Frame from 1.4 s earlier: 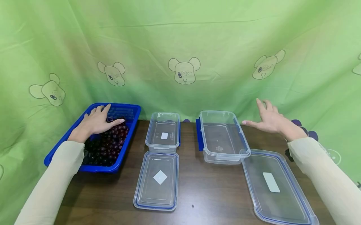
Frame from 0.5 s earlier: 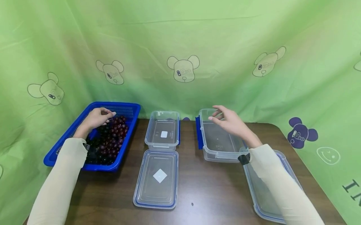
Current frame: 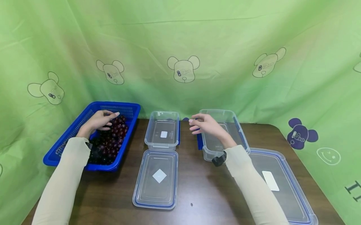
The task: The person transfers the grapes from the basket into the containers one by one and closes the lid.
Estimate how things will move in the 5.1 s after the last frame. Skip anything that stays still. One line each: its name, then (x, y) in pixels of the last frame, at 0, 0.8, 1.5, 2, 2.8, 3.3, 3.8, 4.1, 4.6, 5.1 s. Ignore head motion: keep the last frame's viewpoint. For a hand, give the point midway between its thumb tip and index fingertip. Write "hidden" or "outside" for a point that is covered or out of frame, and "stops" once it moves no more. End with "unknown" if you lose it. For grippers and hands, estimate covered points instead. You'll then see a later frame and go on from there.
tapered bunch of red grapes: (118, 128) (118, 128) (118, 128) (120, 134) (117, 130) (116, 124) (117, 117) (120, 112) (132, 107) (144, 108)
left hand: (125, 113) (127, 115) (131, 125) (132, 124) (128, 124) (128, 120) (124, 112) (131, 107) (142, 101) (154, 102)
right hand: (200, 119) (188, 125) (187, 129) stops

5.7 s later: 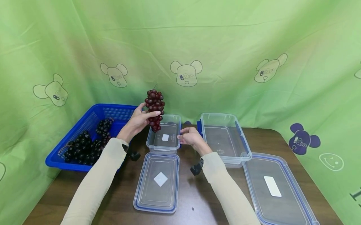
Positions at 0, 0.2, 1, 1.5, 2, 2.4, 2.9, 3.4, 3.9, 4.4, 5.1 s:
tapered bunch of red grapes: (155, 109) (157, 108) (166, 122) (171, 129) stops
left hand: (163, 107) (167, 107) (176, 119) (180, 125) (181, 127) (181, 127) (182, 129) (172, 116) (148, 103) (125, 106) (116, 124)

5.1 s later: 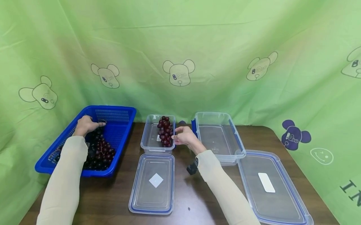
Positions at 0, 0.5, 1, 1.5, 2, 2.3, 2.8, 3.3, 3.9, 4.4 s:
small bunch of black grapes: (97, 133) (97, 133) (99, 131) (100, 130) (101, 129) (99, 125) (105, 118) (115, 109) (133, 108) (146, 113)
left hand: (109, 125) (110, 129) (109, 129) (107, 129) (108, 126) (107, 122) (116, 115) (128, 105) (146, 104) (158, 110)

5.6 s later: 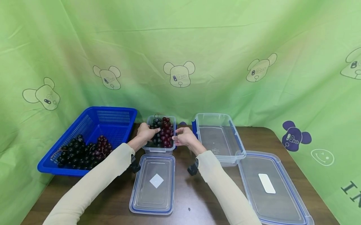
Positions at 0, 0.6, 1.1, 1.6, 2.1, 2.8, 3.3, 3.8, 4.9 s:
left hand: (165, 128) (167, 132) (162, 130) (158, 123) (141, 123) (120, 130) (113, 134) (115, 138) (118, 143)
right hand: (184, 136) (184, 136) (184, 136) (183, 136) (195, 124) (232, 119) (243, 124) (245, 128) (245, 131)

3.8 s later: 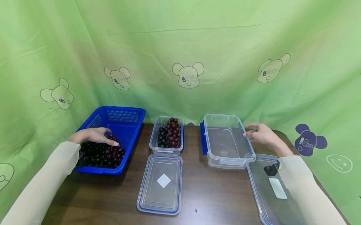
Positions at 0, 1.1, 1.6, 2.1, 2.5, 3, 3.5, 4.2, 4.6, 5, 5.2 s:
loose bunch of red grapes: (115, 149) (114, 152) (118, 148) (122, 143) (121, 144) (121, 139) (117, 121) (117, 113) (124, 110) (137, 103) hidden
left hand: (124, 137) (126, 142) (133, 141) (136, 140) (134, 140) (132, 134) (125, 114) (126, 104) (133, 101) (147, 96) unknown

